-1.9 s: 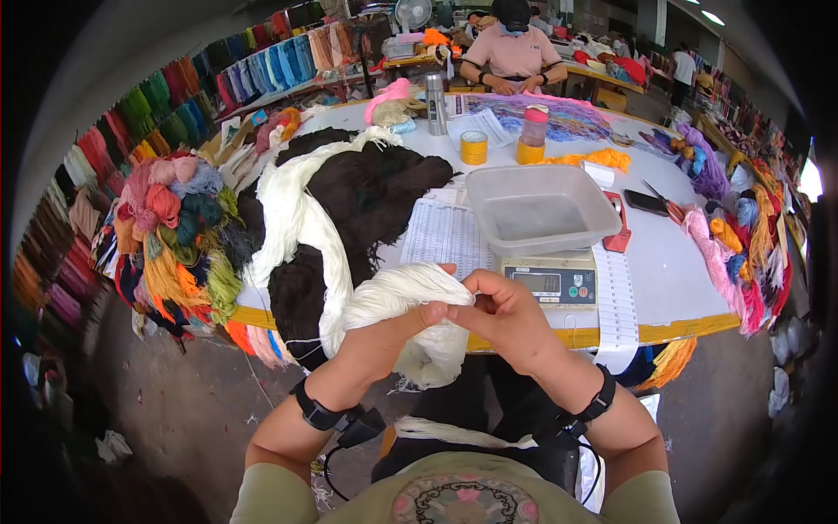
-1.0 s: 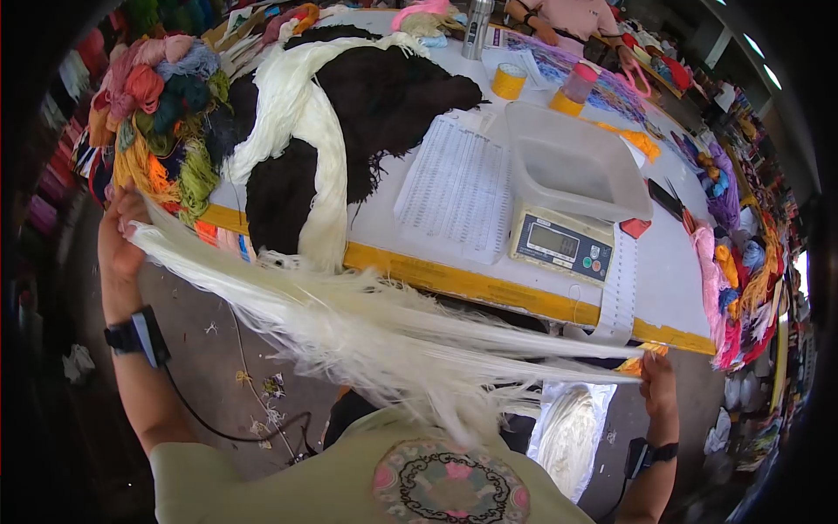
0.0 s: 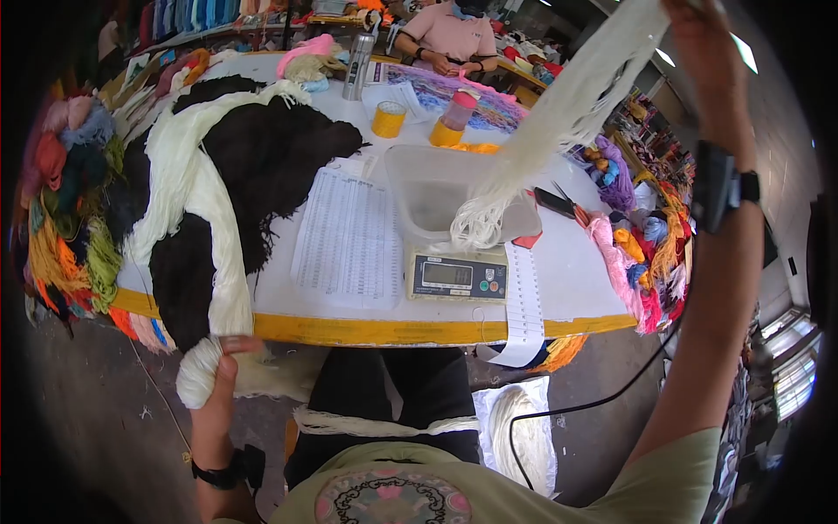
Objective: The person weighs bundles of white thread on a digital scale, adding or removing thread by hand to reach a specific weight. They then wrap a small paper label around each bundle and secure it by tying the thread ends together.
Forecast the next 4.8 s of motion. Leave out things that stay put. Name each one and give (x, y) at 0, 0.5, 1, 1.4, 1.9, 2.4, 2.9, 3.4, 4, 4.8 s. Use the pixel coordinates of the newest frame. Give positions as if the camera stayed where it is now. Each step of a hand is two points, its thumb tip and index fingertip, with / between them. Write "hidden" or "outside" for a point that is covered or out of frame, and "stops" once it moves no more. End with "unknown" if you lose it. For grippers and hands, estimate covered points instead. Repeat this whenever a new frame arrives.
large white thread hank: (200, 371) (250, 369) (355, 349) (351, 343) (320, 346) (302, 348) (395, 351) (360, 334) (365, 336) (370, 333)
white thread bundle: (557, 118) (473, 214) (485, 219) (485, 219) (485, 219) (534, 229) (509, 328) (445, 333) (445, 341) (451, 357)
left hand: (236, 359)/(244, 341) (275, 368)/(310, 372) (395, 344)/(406, 317) (388, 333)/(403, 318) (344, 327)/(367, 331) (327, 334)/(345, 341) (445, 354)/(461, 347) (406, 326)/(408, 317) (417, 324)/(421, 323) (417, 335)/(417, 327)

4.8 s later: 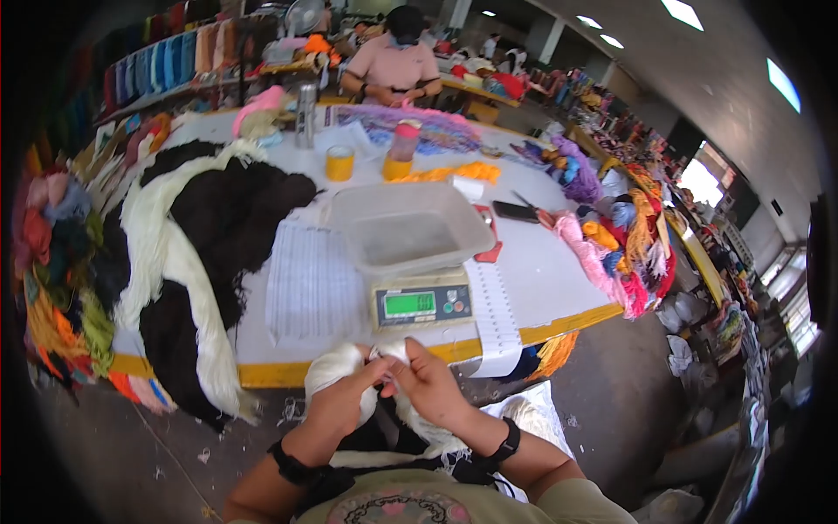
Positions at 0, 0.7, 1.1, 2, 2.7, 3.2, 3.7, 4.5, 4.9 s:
large white thread hank: (335, 368) (172, 433) (202, 425) (360, 406) (362, 415) (330, 419) (338, 394) (265, 389) (136, 422)
white thread bundle: (406, 380) (519, 400) (505, 401) (462, 401) (465, 440) (409, 414) (409, 397) (386, 410) (400, 443)
small paper label: hidden hidden hidden hidden hidden (382, 373) (396, 401) hidden hidden
left hand: (378, 364)/(378, 357) (84, 393)/(88, 380) (127, 376)/(142, 323) (406, 407)/(410, 379) (416, 423)/(422, 383) (385, 392)/(381, 356) (394, 398)/(392, 408) (306, 393)/(319, 398) (125, 383)/(139, 382)
right hand: (387, 363)/(378, 354) (596, 365)/(594, 367) (523, 371)/(525, 372) (497, 358)/(501, 343) (441, 412)/(426, 407) (392, 388)/(385, 360) (401, 402)/(403, 395) (459, 405)/(454, 397) (533, 421)/(536, 419)

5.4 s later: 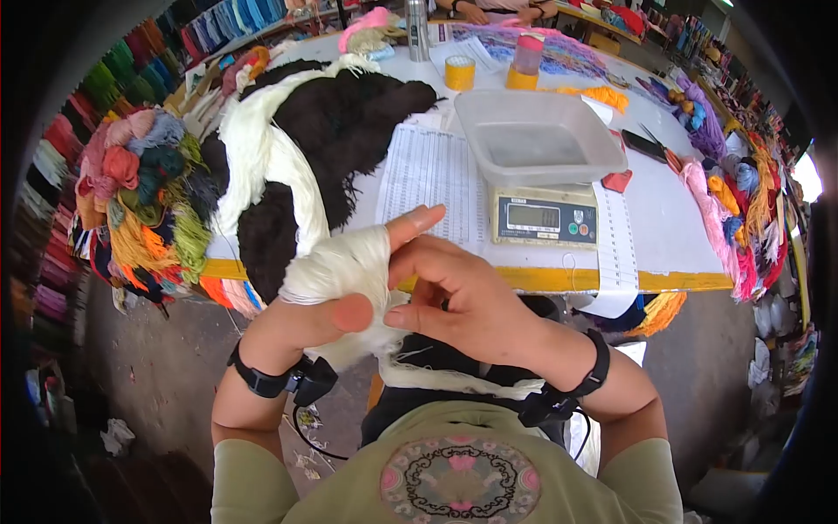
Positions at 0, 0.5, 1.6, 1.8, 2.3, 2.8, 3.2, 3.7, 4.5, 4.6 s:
large white thread hank: (338, 272) (377, 261) (341, 293) (223, 297) (200, 342) (287, 266) (296, 266) (297, 265) (298, 269) (300, 275)
white thread bundle: hidden hidden (497, 266) (532, 298) (581, 343) (638, 156) (597, 49) (548, 145) stops
left hand: (362, 305)/(428, 217) (405, 279)/(440, 215) (355, 324)/(383, 327) (136, 252)/(140, 241) (101, 292)/(102, 285) (345, 221)/(357, 236) (355, 226)/(361, 239) (356, 228)/(362, 239) (358, 232)/(365, 245) (367, 238)/(380, 255)
right hand: (397, 320)/(395, 289) (410, 292)/(402, 274) (517, 260)/(505, 255) (632, 272)/(626, 276) (667, 313)/(667, 321) unknown

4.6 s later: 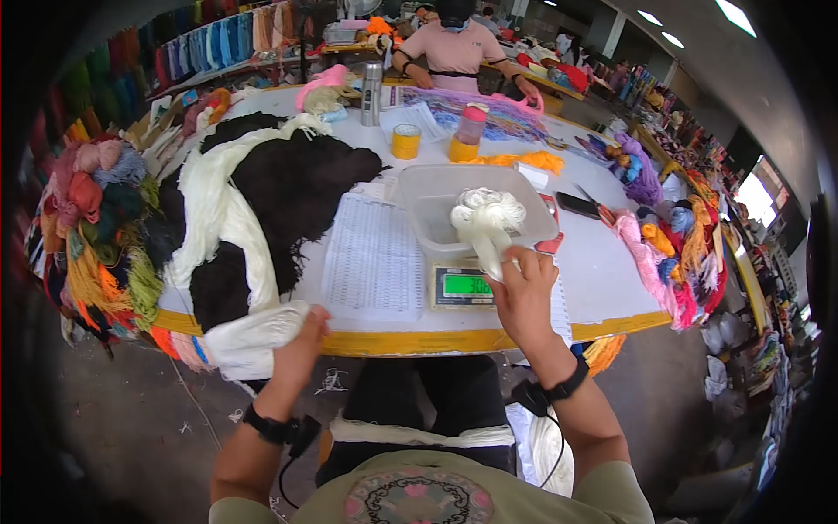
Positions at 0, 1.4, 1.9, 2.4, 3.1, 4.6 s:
large white thread hank: (255, 338) (328, 349) (432, 366) (424, 367) (425, 377) (389, 369)
white thread bundle: (486, 220) (484, 283) (524, 349) (492, 391) (479, 382) (463, 366)
small paper label: hidden hidden hidden hidden (480, 375) (449, 363)
left hand: (317, 307)/(328, 323) (288, 300)/(304, 316) (488, 387)/(498, 351) (473, 375)/(474, 349) (474, 389)/(478, 353) (445, 371)/(448, 365)
right hand: (494, 277)/(499, 261) (494, 404)/(490, 402) (479, 410)/(478, 397) (548, 337)/(554, 326) (509, 377)/(508, 370) (451, 374)/(455, 343)

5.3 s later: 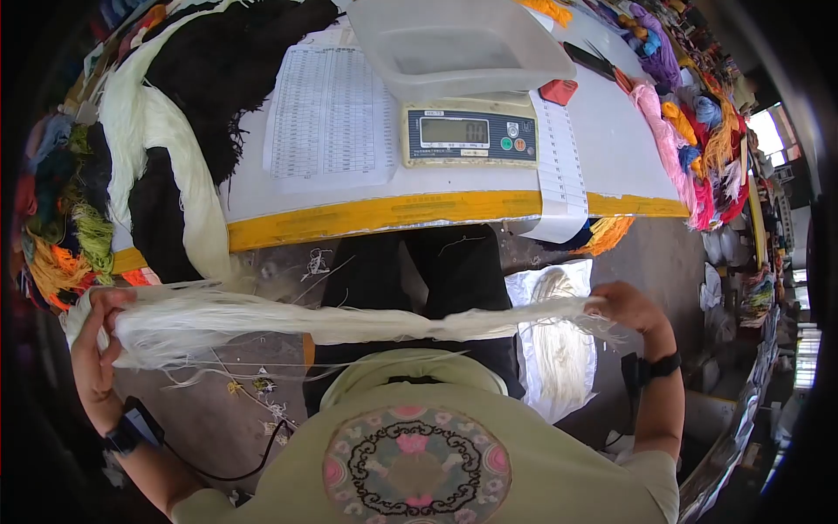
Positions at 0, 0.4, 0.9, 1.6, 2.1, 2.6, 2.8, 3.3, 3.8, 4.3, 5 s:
large white thread hank: (131, 327) (128, 272) (264, 198) (157, 261) (106, 242) (106, 220) (114, 215) (227, 187) (280, 199) (156, 245) (159, 350)
white thread bundle: (419, 325) (375, 367) (375, 367) hidden hidden hidden hidden hidden hidden hidden hidden
white thread bundle: hidden hidden hidden (475, 215) (481, 245) (494, 224) (507, 226) (481, 217) (388, 202) (532, 234) (558, 281)
left hand: (94, 291)/(115, 294) (89, 302)/(293, 159) (344, 236)/(347, 146) (128, 280)/(142, 256) (30, 245)/(36, 224) (44, 220)/(50, 222) (55, 219)/(62, 221) (278, 177)/(286, 174) (298, 221)/(305, 202) (151, 256)/(161, 243) (62, 302)/(65, 301)
right hand: (589, 309)/(589, 304) (307, 299)/(299, 232) (347, 219)/(354, 203) (582, 184)/(563, 164) (617, 234)/(615, 245) (637, 220)/(633, 237) (643, 222)/(639, 237) (547, 214)/(506, 187) (353, 217)/(351, 220) (696, 205)/(666, 193) (669, 272)/(664, 270)

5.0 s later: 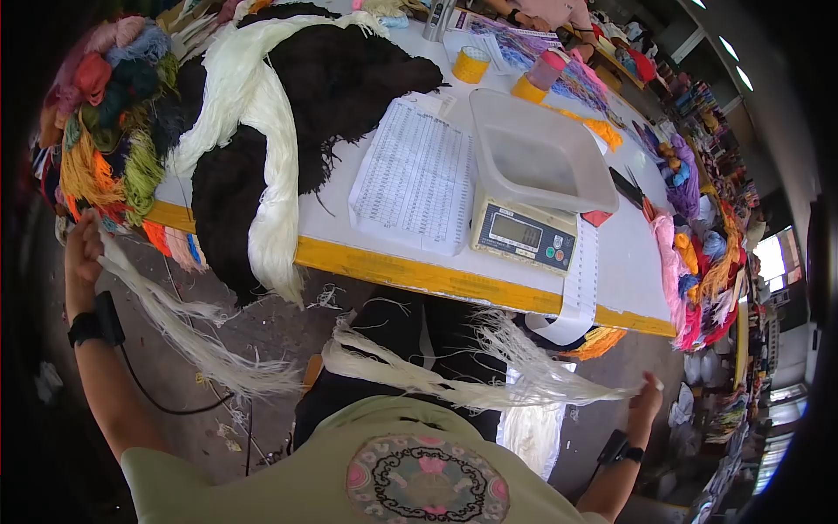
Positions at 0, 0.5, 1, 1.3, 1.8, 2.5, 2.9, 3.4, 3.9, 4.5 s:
large white thread hank: (164, 314) (252, 206) (280, 192) (281, 196) (281, 194) (269, 197) (268, 202) (480, 263) (490, 265) (482, 263)
white thread bundle: (550, 373) (620, 266) (636, 131) (553, 173) (552, 177) (552, 177) (574, 188) (568, 285) (529, 277) (521, 275)
left hand: (83, 211)/(87, 213) (311, 171)/(316, 188) (335, 188)/(321, 212) (334, 190)/(320, 216) (336, 192)/(321, 217) (338, 190)/(328, 212) (325, 193)/(325, 219) (500, 252)/(526, 251) (519, 272)/(528, 259) (514, 276)/(511, 261)

